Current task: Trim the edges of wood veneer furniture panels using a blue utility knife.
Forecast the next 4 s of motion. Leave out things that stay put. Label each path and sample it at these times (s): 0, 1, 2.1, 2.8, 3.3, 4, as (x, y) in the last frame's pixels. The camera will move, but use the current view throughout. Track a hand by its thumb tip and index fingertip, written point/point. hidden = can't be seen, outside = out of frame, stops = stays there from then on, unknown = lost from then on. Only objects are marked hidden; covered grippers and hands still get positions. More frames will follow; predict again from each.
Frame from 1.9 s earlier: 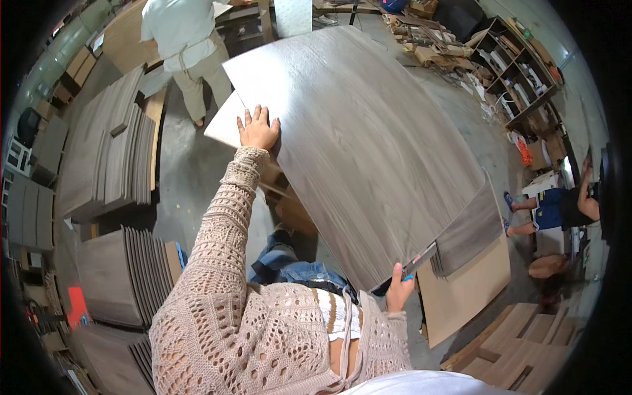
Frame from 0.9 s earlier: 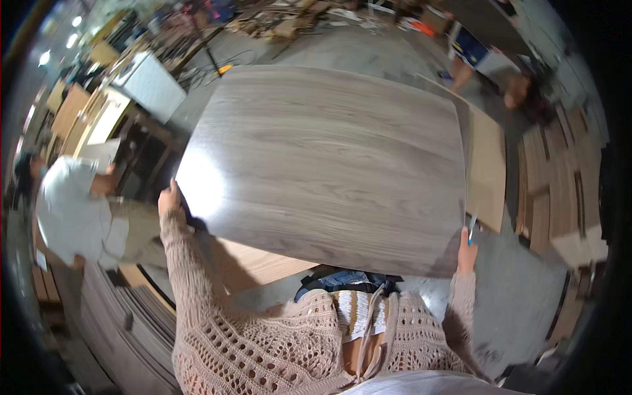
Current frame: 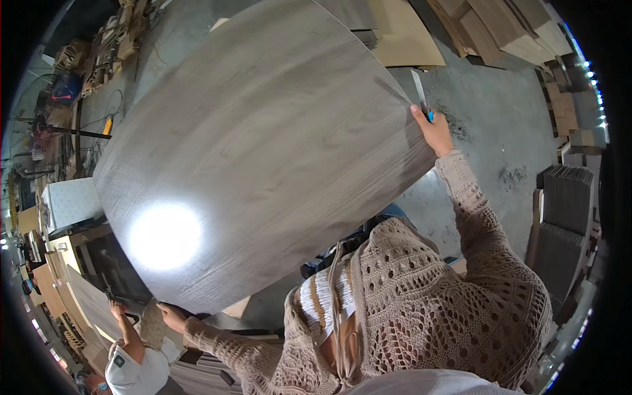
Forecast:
large grey wood veneer panel: (257, 148) (286, 180) stops
blue utility knife: (429, 112) (460, 185) (446, 161) (396, 133) (464, 205) (464, 205)
left hand: (156, 302)/(168, 305) (406, 182)/(405, 154) (400, 182)/(395, 160) (425, 190)/(413, 185) (466, 209)/(461, 201) (483, 212)/(475, 202)
right hand: (411, 106)/(424, 126) (460, 193)/(459, 177) (445, 167)/(441, 154) (407, 146)/(396, 121) (487, 234)/(450, 180) (512, 235)/(478, 184)

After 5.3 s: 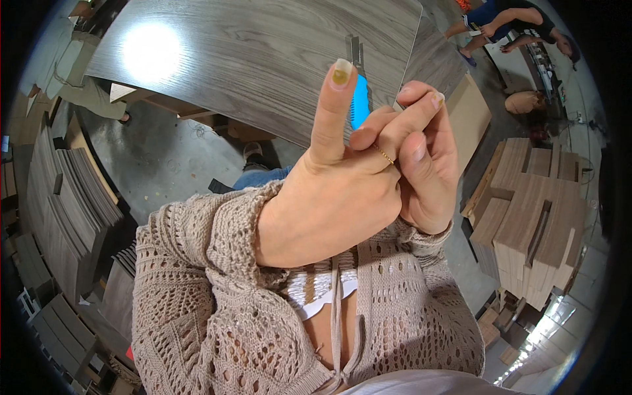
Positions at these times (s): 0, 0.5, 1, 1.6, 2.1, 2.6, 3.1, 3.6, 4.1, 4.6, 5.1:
blue utility knife: (359, 89) (359, 89) (359, 89) (359, 89) (359, 89) (359, 89) (338, 73) (370, 142) (382, 133) (397, 69) (387, 12)
left hand: (376, 176)/(377, 158) (386, 143)/(401, 134) outside outside outside (300, 4)/(310, 8) (320, 140)/(311, 81) (305, 129)/(325, 99) (317, 130)/(333, 108) (315, 133)/(330, 111) (256, 147)/(270, 121)
right hand: (412, 145)/(404, 92) (447, 100)/(400, 76) (386, 126)/(370, 122) (346, 149)/(348, 144) (283, 217)/(268, 182) (287, 225)/(274, 207) (325, 91)/(345, 74) (367, 159)/(371, 138) (384, 144)/(385, 131) (398, 76)/(399, 69) (388, 14)/(388, 10)

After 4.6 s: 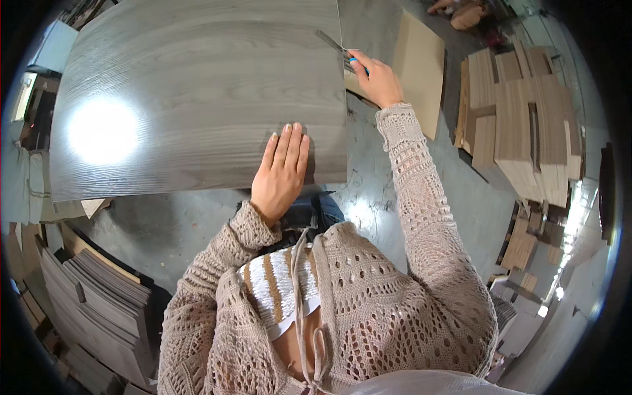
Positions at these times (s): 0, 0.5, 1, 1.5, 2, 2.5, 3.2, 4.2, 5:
large grey wood veneer panel: (205, 89) (205, 89) (205, 89) (135, 114) (145, 108) (169, 119) (177, 121) (182, 119) (182, 119)
blue utility knife: (353, 59) outside outside outside (336, 27) (374, 128) (374, 202) (349, 106) (347, 91)
left hand: (298, 165)/(303, 137) (249, 206)/(249, 177) (227, 235)/(222, 190) (263, 187)/(235, 173) (216, 249)/(197, 227) (219, 221)/(176, 193) (285, 166)/(284, 136) (279, 167)/(284, 133) (281, 175)/(282, 140)
right hand: (354, 63)/(351, 54) outside outside outside (325, 32)/(335, 30) (345, 123)/(356, 111) (358, 187)/(365, 176) (336, 107)/(336, 93) (338, 97)/(334, 84)

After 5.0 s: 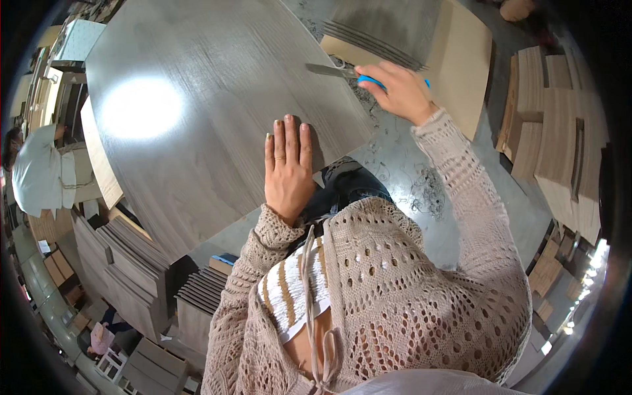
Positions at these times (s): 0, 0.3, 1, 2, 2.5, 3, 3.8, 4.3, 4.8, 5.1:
large grey wood veneer panel: (217, 104) (217, 104) (217, 104) (205, 87) (216, 103) (213, 89) (223, 76) (223, 76) (219, 68) (209, 78)
blue utility knife: (365, 79) (334, 36) outside (344, 54) (313, 201) (324, 123) (337, 10) outside outside outside
left hand: (301, 159)/(303, 125) (297, 161)/(302, 126) (310, 147)/(307, 117) (215, 182)/(198, 170) (159, 209)/(146, 197) (226, 129)/(192, 124) (261, 97)/(232, 82) unknown
right hand: (363, 85)/(361, 71) (328, 41)/(327, 31) outside (330, 60)/(334, 69) (289, 209)/(303, 211) (325, 133)/(325, 117) (338, 14)/(344, 10) outside outside outside

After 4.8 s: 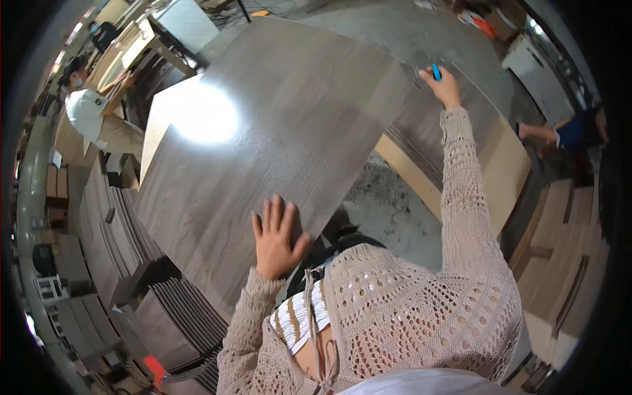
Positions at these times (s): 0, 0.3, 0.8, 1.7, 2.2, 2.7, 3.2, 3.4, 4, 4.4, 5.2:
large grey wood veneer panel: (276, 138) (265, 143) (268, 136) (271, 158) stops
blue utility knife: (436, 72) (418, 67) (441, 113) (400, 232) (423, 211) (427, 228) (440, 215) (435, 199) (397, 111) (361, 61) (339, 38)
left hand: (306, 235)/(290, 205) (298, 277)/(292, 250) (246, 271)/(242, 248) (333, 212)/(349, 189) (333, 210)/(351, 190) (334, 211)/(353, 189) (330, 211)/(347, 189) (328, 214)/(347, 193) (316, 238)/(335, 214) (308, 256)/(326, 234) (298, 266)/(320, 247)
right hand: (419, 75)/(428, 72) (404, 68)/(412, 64) (428, 111)/(433, 110) (395, 235)/(403, 231) (418, 213)/(426, 210) (419, 229)/(426, 222) (434, 216)/(438, 207) (430, 202)/(435, 193) (388, 113)/(392, 107) (355, 63)/(358, 59) (341, 38)/(348, 45)

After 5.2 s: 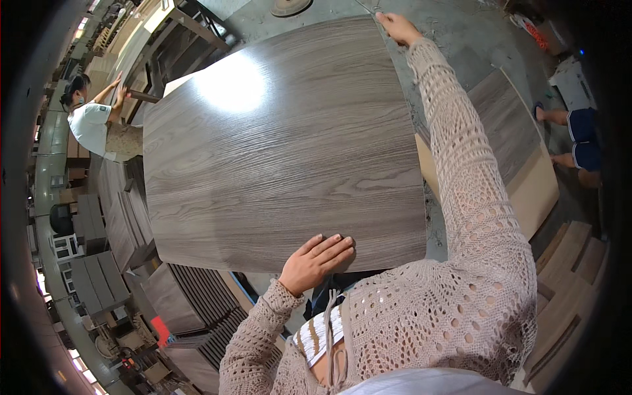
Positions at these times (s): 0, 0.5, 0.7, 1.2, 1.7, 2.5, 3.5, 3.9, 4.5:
blue utility knife: (376, 16) (399, 66) (390, 45) (390, 23) (398, 41) (419, 84) (448, 153) (458, 186) (472, 265)
left hand: (330, 261)/(351, 247) (312, 228)/(328, 200) unknown
right hand: (380, 16)/(386, 23) (386, 49)/(394, 64) (386, 42)/(386, 49) (392, 21)/(397, 31) (390, 37)/(404, 51) (400, 44)/(409, 56) (410, 129)/(422, 142) (417, 165)/(426, 174) (431, 254)/(444, 258)

